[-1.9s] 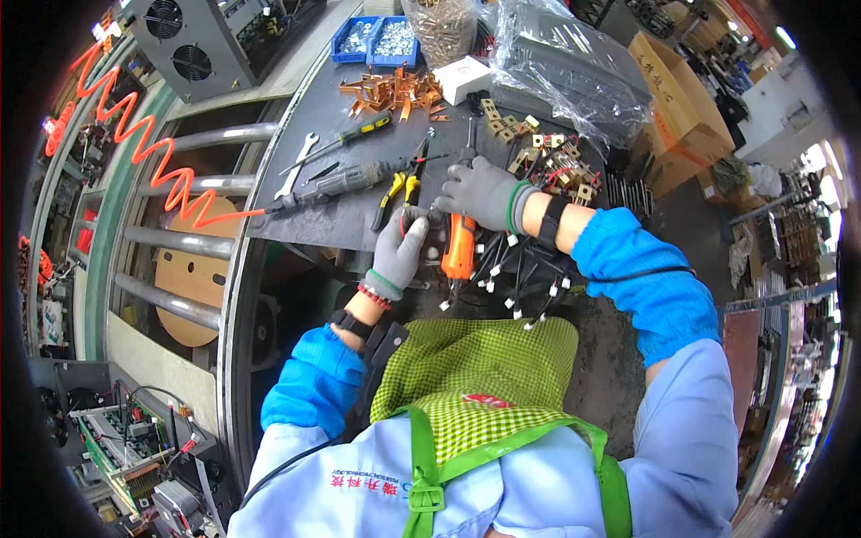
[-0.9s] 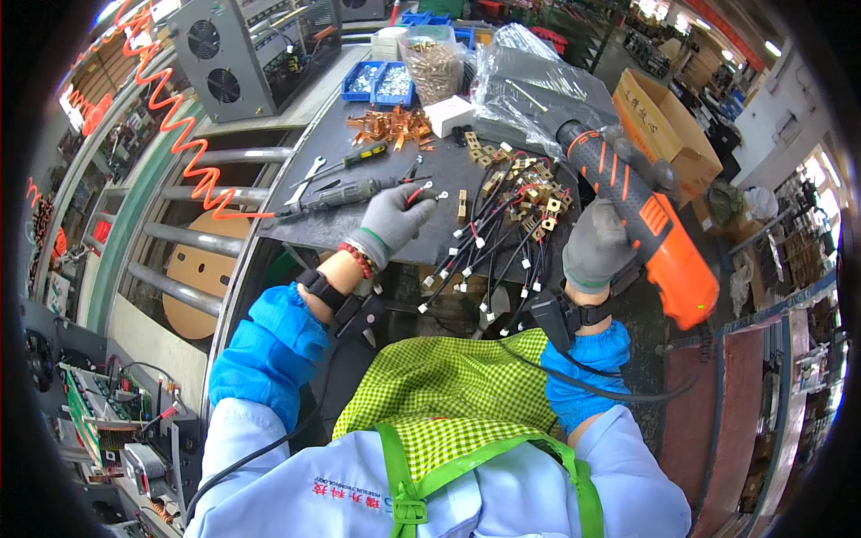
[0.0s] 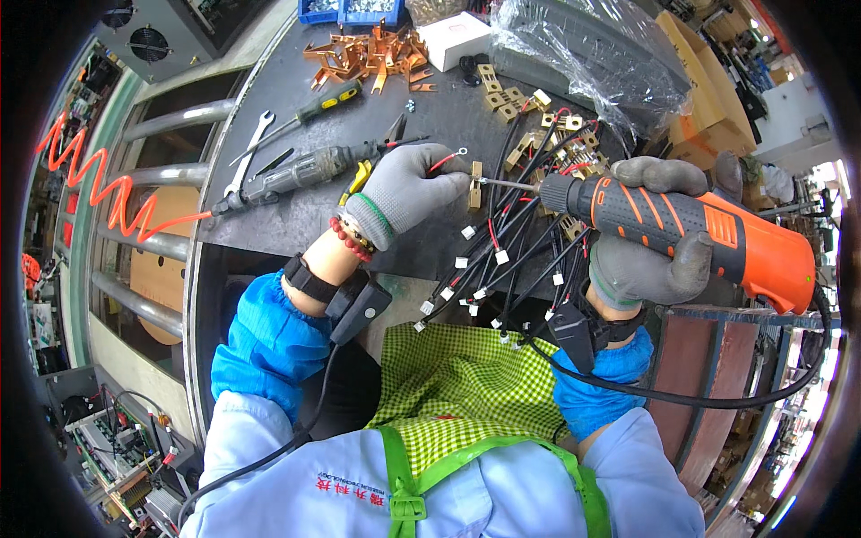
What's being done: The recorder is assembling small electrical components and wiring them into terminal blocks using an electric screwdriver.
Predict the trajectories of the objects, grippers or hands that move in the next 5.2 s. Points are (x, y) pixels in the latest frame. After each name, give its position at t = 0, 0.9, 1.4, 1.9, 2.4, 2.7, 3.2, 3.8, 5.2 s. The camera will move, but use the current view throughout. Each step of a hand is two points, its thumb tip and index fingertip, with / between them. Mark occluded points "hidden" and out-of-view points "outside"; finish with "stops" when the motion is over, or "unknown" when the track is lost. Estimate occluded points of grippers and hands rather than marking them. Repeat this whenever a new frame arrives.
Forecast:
orange and black electric screwdriver: (673, 226) (660, 212) (596, 195) (662, 223) (681, 247) (676, 247) (672, 251) (676, 228) (626, 146)
black cable with red lead and white plug: (441, 161) (433, 155) (393, 195) (431, 176) (432, 167) (444, 173) (442, 175) (434, 261) (431, 245)
left hand: (461, 182)/(462, 179) (456, 172)/(449, 172) (422, 155)/(429, 164) (452, 177)/(460, 182) (454, 170)/(467, 174) (461, 173)/(481, 177) (458, 173)/(483, 177) (471, 193)/(471, 192) (465, 177)/(463, 171)
right hand: (705, 241)/(688, 150) (678, 212)/(689, 137) (578, 195)/(601, 126) (690, 237)/(654, 169) (730, 298)/(686, 197) (727, 307)/(687, 197) (721, 305)/(677, 206) (724, 257)/(682, 184) (571, 127)/(640, 79)

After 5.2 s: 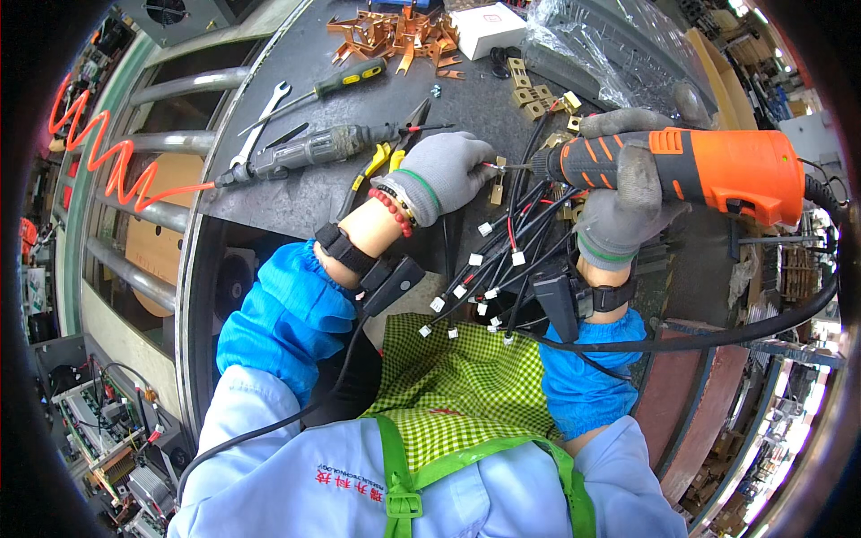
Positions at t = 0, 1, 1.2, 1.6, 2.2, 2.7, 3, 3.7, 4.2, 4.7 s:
orange and black electric screwdriver: (666, 165) (626, 74) (628, 64) (741, 272) (740, 276) (743, 313) (742, 319) (737, 295) (715, 255) (694, 228)
small silver screw: hidden hidden hidden hidden hidden (538, 196) (538, 200) (569, 207) (533, 204) (524, 203)
left hand: (487, 172)/(485, 164) (485, 169)/(483, 165) (491, 171)/(483, 168) (460, 107)/(450, 93) (443, 68)/(436, 64) (509, 175)/(532, 185) (517, 181)/(547, 195) (467, 153)/(445, 142) (488, 194)/(489, 186) (487, 194)/(485, 189)
right hand: (616, 138)/(686, 100) (565, 77)/(568, 74) (568, 75)/(569, 83) (753, 283)/(730, 204) (751, 298)/(724, 226) (772, 380)/(795, 257) (768, 386)/(790, 265) (757, 345)/(734, 252) (725, 271)/(693, 198) (689, 227)/(680, 180)

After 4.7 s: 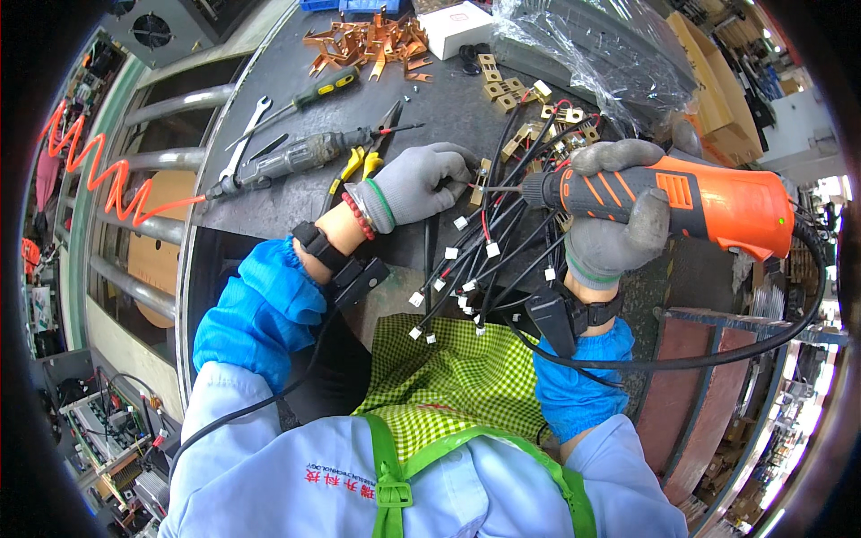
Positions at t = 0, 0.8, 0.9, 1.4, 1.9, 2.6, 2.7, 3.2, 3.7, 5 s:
orange and black electric screwdriver: (659, 196) (599, 82) (604, 93) (748, 249) (769, 307) (760, 285) (759, 287) (760, 294) (753, 277) (736, 286)
black cable with red lead and white plug: (429, 245) (431, 244) (431, 244) (435, 233) (520, 167) (509, 168) (509, 168) (509, 168) (509, 168) hidden
brass terminal block: (480, 182) (481, 182) (481, 181) (472, 185) (492, 167) (519, 143) stops
brass terminal block: hidden hidden hidden hidden hidden (523, 91) (515, 107) (485, 145) (482, 164) (482, 164)
left hand: (460, 188)/(458, 183) (459, 189)/(457, 182) (459, 189)/(457, 182) (465, 171)/(461, 168) (567, 89)/(553, 76) (491, 114)/(508, 100) (479, 128)/(490, 109) (461, 158)/(449, 138) (416, 101)/(401, 86) (485, 161)/(516, 187)
right hand: (651, 195)/(641, 149) (536, 93)/(545, 74) (538, 98)/(559, 63) (777, 264)/(752, 196) (795, 365)/(789, 283) (788, 326)/(781, 240) (789, 331)/(785, 244) (789, 335)/(773, 254) (783, 319)/(755, 237) (772, 358)/(754, 257)

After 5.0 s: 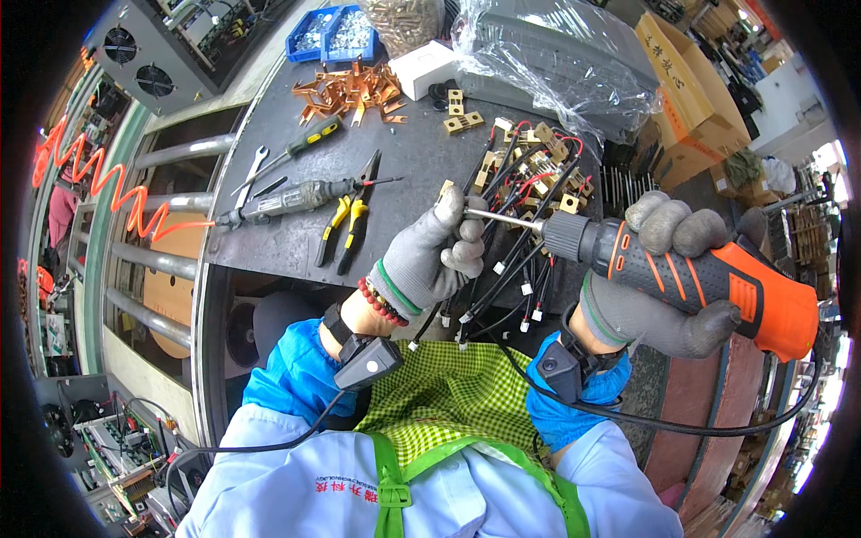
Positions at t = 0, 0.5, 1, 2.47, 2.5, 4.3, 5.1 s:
orange and black electric screwdriver: (683, 269) (691, 269) (705, 259) (716, 278) (717, 280) (542, 198) (616, 198)
black cable with red lead and white plug: hidden hidden hidden outside outside (331, 229) (366, 249)
small silver screw: (467, 210) (478, 208) (519, 196) (511, 209) (509, 210) hidden (432, 193)
left hand: (444, 191)/(472, 211) (454, 184)/(484, 204) (439, 35)/(444, 30) outside outside (417, 148)/(440, 156) (432, 204)/(431, 205)
right hand: (740, 337)/(699, 237) (731, 337)/(731, 210) (744, 291)/(711, 228) (757, 320)/(755, 210) (757, 321)/(754, 211) (477, 239)/(477, 173) (634, 196)/(635, 135)

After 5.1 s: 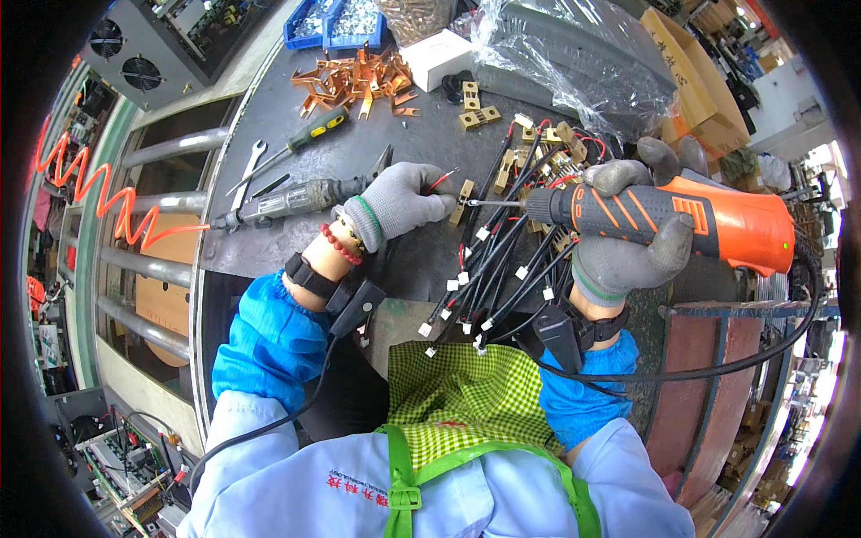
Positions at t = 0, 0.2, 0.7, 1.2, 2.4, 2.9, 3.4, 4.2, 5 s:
orange and black electric screwdriver: (662, 218) (656, 213) (638, 205) (613, 181) (611, 147) (705, 226) (726, 257) (722, 285) (706, 253)
black cable with red lead and white plug: (387, 258) (387, 259) (386, 260) (391, 256) (443, 283) (443, 252) stops
left hand: (451, 205)/(449, 206) (452, 204)/(450, 204) (452, 200)/(453, 201) (452, 191)/(450, 190) (479, 198)/(468, 199) (420, 138)/(411, 128) (407, 119)/(405, 108) (485, 183)/(517, 193) (437, 155)/(453, 172)
right hand: (685, 222)/(678, 153) (675, 214)/(667, 151) (652, 198)/(648, 148) (598, 170)/(624, 115) (565, 134)/(572, 114) (714, 234)/(679, 163) (743, 301)/(719, 207) (759, 362)/(740, 243) (756, 306)/(716, 204)

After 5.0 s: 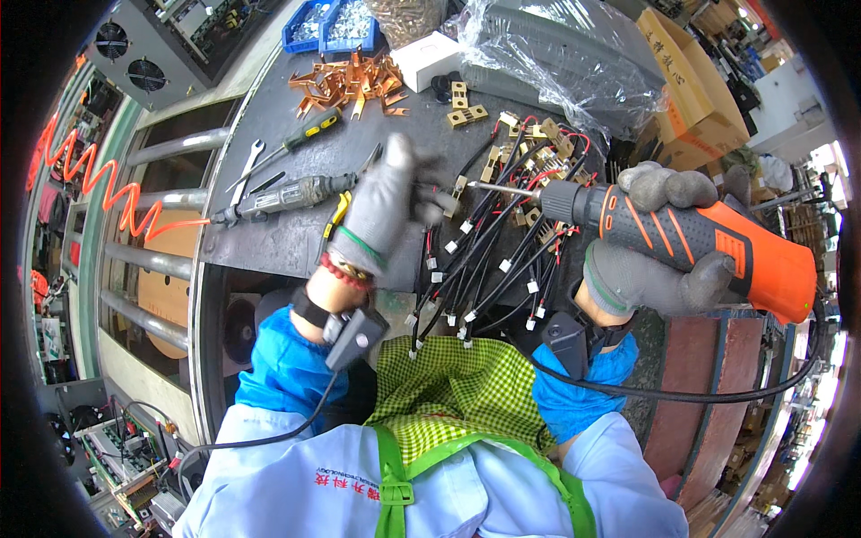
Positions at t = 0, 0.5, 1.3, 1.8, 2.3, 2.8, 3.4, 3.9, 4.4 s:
orange and black electric screwdriver: (679, 235) (660, 212) (607, 182) (587, 181) (552, 138) (525, 116) (735, 323) (588, 330) (562, 296)
brass terminal block: (456, 195) (456, 195) (455, 201) (454, 202) (459, 202) (462, 210) (541, 139) (518, 149) (495, 160)
black cable with red lead and white plug: (421, 269) (423, 262) (417, 273) (416, 273) (414, 271) (415, 275) (488, 221) (461, 235) (461, 235)
small silver screw: (471, 184) (467, 190) (445, 206) (439, 207) hidden hidden hidden hidden hidden
left hand: (418, 151)/(436, 168) (444, 185)/(430, 195) (432, 213)/(438, 203) (432, 210)/(441, 202) (438, 211)/(446, 204) (443, 211)/(449, 201) (534, 133)/(525, 129) (522, 153)/(525, 122) (399, 80)/(388, 56)
right hand: (737, 290)/(688, 184) (694, 236)/(651, 158) (597, 183)/(582, 132) (552, 178)/(570, 141) (512, 139)/(509, 124) (465, 132)/(467, 123) (750, 348)/(739, 284) (580, 304)/(580, 279) (566, 291)/(545, 281)

